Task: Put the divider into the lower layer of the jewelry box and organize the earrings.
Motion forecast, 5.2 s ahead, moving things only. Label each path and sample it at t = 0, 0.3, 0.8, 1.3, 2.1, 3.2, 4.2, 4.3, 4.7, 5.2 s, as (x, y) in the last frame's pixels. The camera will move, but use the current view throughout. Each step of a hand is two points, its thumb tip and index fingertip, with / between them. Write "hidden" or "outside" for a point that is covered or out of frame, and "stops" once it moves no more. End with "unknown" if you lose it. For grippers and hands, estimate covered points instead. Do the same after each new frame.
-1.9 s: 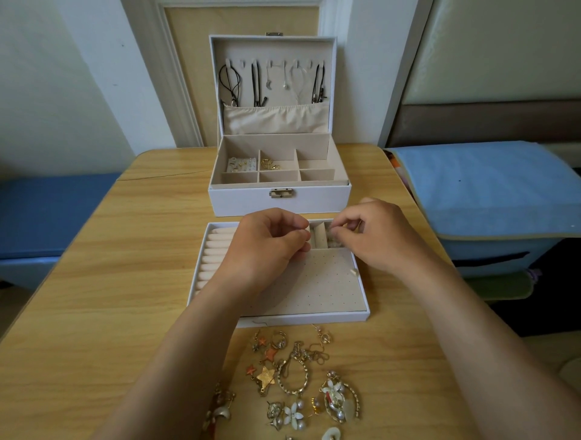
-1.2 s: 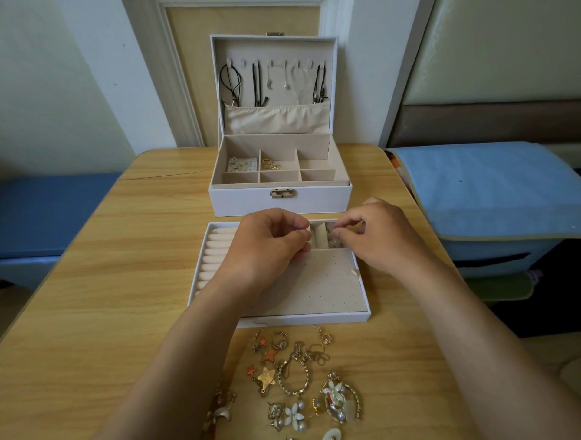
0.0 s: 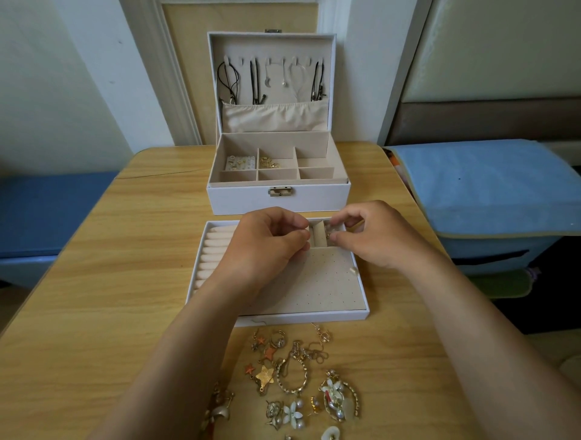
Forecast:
left hand: (304, 232)/(307, 228) (303, 233)/(308, 228) (304, 233)/(309, 227) (304, 232)/(309, 227) (304, 232)/(307, 226) (278, 231)/(283, 227) (210, 376)/(219, 353) (212, 374)/(221, 361) (221, 346)/(231, 348) (217, 337)/(233, 331)
right hand: (328, 231)/(325, 218) (334, 225)/(324, 222) (334, 222)/(324, 221) (336, 226)/(326, 222) (331, 229)/(326, 229) (349, 227)/(336, 225) (288, 331)/(275, 334) (293, 325)/(280, 330) (288, 325)/(275, 329) (266, 328)/(246, 332)

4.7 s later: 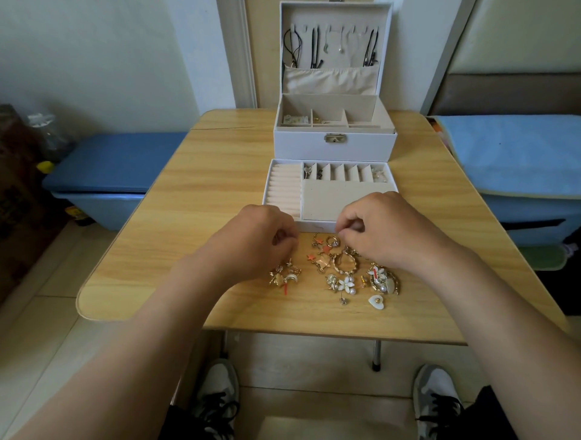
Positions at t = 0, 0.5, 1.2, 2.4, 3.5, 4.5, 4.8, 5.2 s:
orange and gold star earring: (322, 246) (318, 242) (324, 235) hidden (307, 192) (333, 175) (333, 176) (343, 171)
orange and gold star earring: (320, 262) (320, 262) (320, 262) (312, 259) (344, 202) (365, 174) stops
left hand: (289, 239)/(297, 242) (288, 230)/(300, 227) (292, 220)/(301, 219) (285, 196)/(287, 202) (307, 168)/(310, 170) (338, 153)/(343, 152) stops
right hand: (342, 227)/(332, 231) (326, 228)/(308, 233) (329, 217)/(329, 223) (302, 265)/(317, 260) (355, 177)/(352, 179) (375, 153)/(368, 156) (382, 158)/(369, 161) (380, 163)/(362, 163)

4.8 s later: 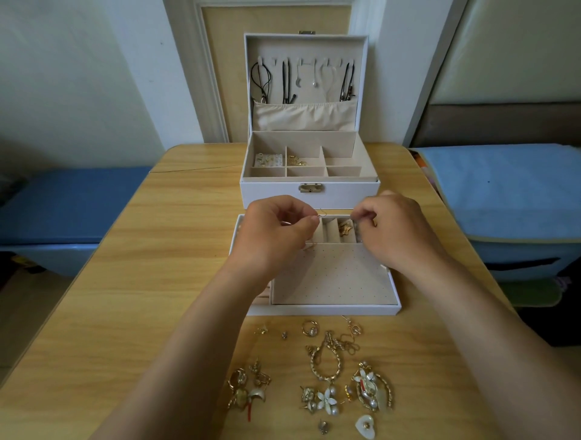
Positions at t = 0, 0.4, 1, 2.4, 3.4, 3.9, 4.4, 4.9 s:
orange and gold star earring: (308, 244) (320, 238) (339, 230) (350, 231) (345, 233) stops
left hand: (314, 217)/(319, 218) (315, 218)/(320, 219) (334, 219)/(339, 218) (324, 221)/(333, 218) (324, 220)/(333, 217) (324, 221)/(334, 220) (326, 224)/(334, 224) (313, 273)/(318, 270)
right hand: (365, 213)/(350, 215) (362, 219)/(343, 217) (343, 212)/(336, 209) (360, 204)/(354, 201) (361, 224)/(340, 227) (363, 225)/(339, 231) (368, 223)/(348, 229) (365, 273)/(344, 277)

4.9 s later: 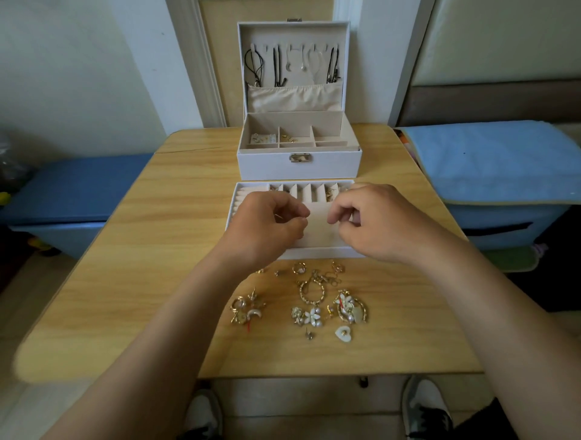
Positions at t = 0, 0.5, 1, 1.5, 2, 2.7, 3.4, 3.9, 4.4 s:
gold open-link dangle earring: (330, 279) (330, 279) (328, 278) (333, 266) (312, 240) hidden hidden hidden hidden
thin chain dangle earring: (317, 276) (317, 276) (317, 276) (317, 276) (317, 276) (313, 279) (318, 255) (324, 246) (323, 239)
twisted gold hoop earring: (312, 291) (312, 291) (312, 291) (312, 291) (312, 291) (312, 291) (321, 292) (321, 271) (320, 260)
white flower pearl earring: (313, 317) (313, 317) (313, 317) (313, 317) (313, 317) (313, 317) (313, 319) (315, 299) (316, 289)
left hand: (300, 221)/(304, 218) (286, 268)/(297, 259) (301, 274)/(310, 265) (295, 258)/(304, 257) (314, 243)/(313, 243) (273, 242)/(273, 247) (285, 234)/(285, 238) (303, 241)/(303, 244) (311, 254)/(306, 255)
right hand: (344, 219)/(327, 224) (338, 261)/(324, 265) (332, 271)/(323, 275) (329, 252)/(332, 260) (319, 231)/(319, 236) (315, 274)/(304, 275) (318, 243)/(318, 249) (332, 223)/(329, 234) (329, 218)/(324, 227)

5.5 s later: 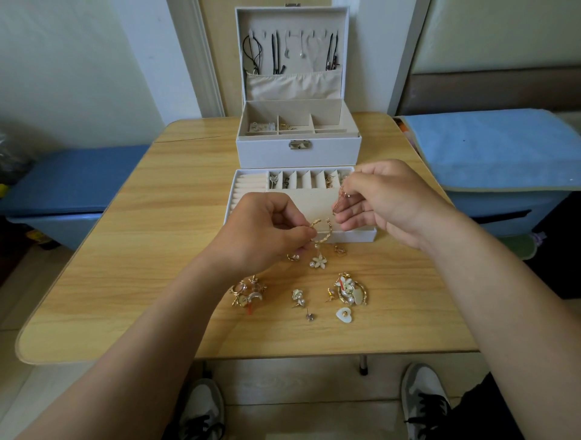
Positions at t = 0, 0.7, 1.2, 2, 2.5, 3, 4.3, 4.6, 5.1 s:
thin chain dangle earring: (340, 204) (329, 204) (330, 175) (303, 177) hidden hidden (300, 185) stops
twisted gold hoop earring: (320, 231) (316, 255) stops
left hand: (309, 232)/(300, 233) (307, 230)/(306, 229) (304, 194)/(301, 193) (285, 177)/(288, 167) (289, 170)/(284, 164) (293, 169)/(293, 164) (271, 168)/(279, 156) (275, 168)/(282, 158) (304, 220)/(312, 209)
right hand: (345, 194)/(339, 202) (343, 185)/(336, 188) (336, 168)/(336, 164) (310, 165)/(308, 160) (304, 169)/(296, 161) (303, 163)/(298, 165) (314, 162)/(303, 162) (323, 157)/(307, 158) (335, 218)/(324, 222)

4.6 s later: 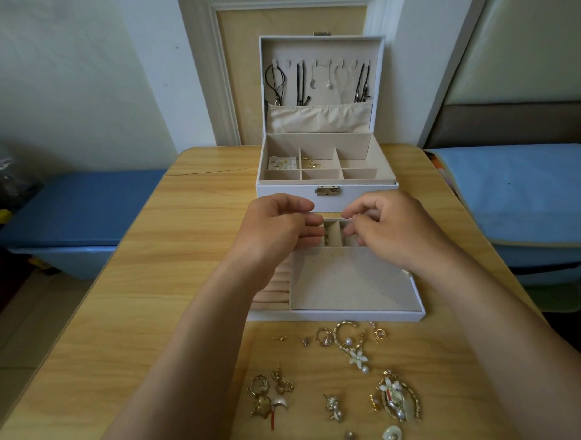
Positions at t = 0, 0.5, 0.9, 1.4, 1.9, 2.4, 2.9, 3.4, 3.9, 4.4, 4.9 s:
white flower pearl earring: (359, 358) (359, 358) (353, 354) (369, 344) (377, 327) (357, 323) (352, 338) (358, 339) (355, 337) (363, 333) (370, 323)
white flower pearl earring: (391, 387) (391, 387) (391, 387) (391, 387) (391, 387) (391, 387) (391, 387) (391, 383) (390, 374) (389, 352) (403, 331)
left hand: (302, 225)/(310, 213) (340, 302)/(351, 290) (341, 357)/(347, 353) (342, 343)/(342, 348) (349, 332)/(352, 326) (356, 332)/(350, 331) (354, 348)/(341, 345) (364, 351)/(350, 348) (361, 351)/(347, 349) (364, 350)/(353, 345) (364, 337)/(364, 337)
right hand: (358, 213)/(340, 215) (378, 301)/(365, 307) (352, 369)/(379, 359) (373, 344)/(381, 349) (384, 314)/(383, 336) (375, 321)/(375, 335) (397, 387)/(380, 387) (394, 382)/(378, 388) (397, 371)/(395, 377) (394, 348)/(392, 351) (405, 320)/(402, 326)

